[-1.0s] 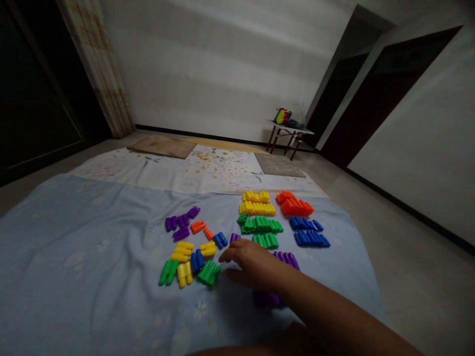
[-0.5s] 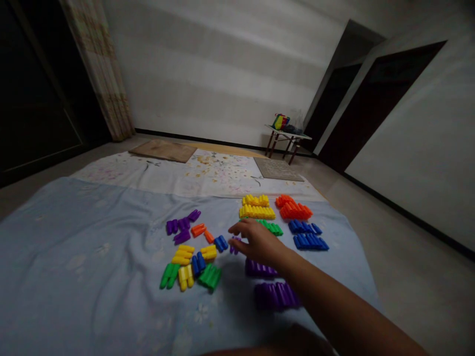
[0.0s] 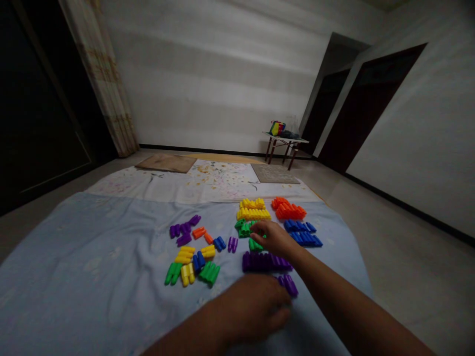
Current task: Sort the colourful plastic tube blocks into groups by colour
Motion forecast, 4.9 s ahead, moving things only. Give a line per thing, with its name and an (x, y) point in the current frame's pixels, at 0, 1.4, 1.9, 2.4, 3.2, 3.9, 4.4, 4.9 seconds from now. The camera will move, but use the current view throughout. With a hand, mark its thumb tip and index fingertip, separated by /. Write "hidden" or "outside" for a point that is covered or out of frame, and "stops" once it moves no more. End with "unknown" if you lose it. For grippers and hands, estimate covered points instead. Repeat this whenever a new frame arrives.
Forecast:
blue tube block: (198, 261) (311, 221) (303, 221) (301, 223) (305, 226) stops
green tube block: (209, 273) (209, 273) (209, 273) (209, 273) (209, 273) (211, 284) (215, 277) (271, 219)
right hand: (253, 236)/(251, 236) (316, 221)/(316, 229) (308, 221)/(309, 228) (304, 218)/(301, 220) (205, 272)/(204, 261) (219, 279)/(213, 266) (221, 288)/(211, 267) (268, 222)/(272, 212)

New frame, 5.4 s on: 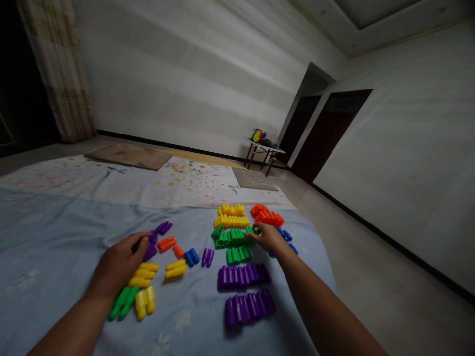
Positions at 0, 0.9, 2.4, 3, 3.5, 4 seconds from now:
small blue tube block: (191, 257) (191, 257) (191, 257) (188, 255) (210, 245) (287, 263)
left hand: (148, 241)/(151, 237) (149, 241)/(153, 237) (147, 240)/(152, 236) (135, 236)/(138, 232) (142, 238)/(144, 233) (161, 240)/(160, 231)
right hand: (248, 235)/(252, 228) (249, 226)/(249, 227) (218, 241)/(220, 237) (187, 261)/(193, 253) (212, 249)/(214, 242) (291, 264)/(293, 269)

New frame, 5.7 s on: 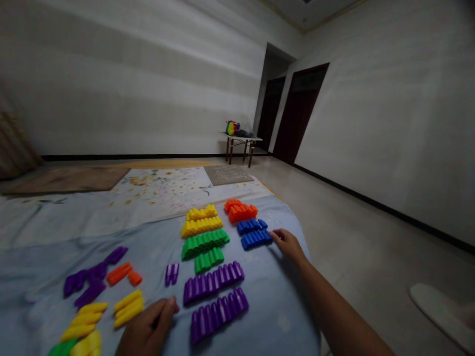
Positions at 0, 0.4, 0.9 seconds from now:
left hand: (180, 302)/(179, 315) (168, 300)/(171, 320) (151, 299)/(156, 320)
right hand: (273, 233)/(273, 234) (230, 244)/(228, 242) (175, 275)/(161, 277)

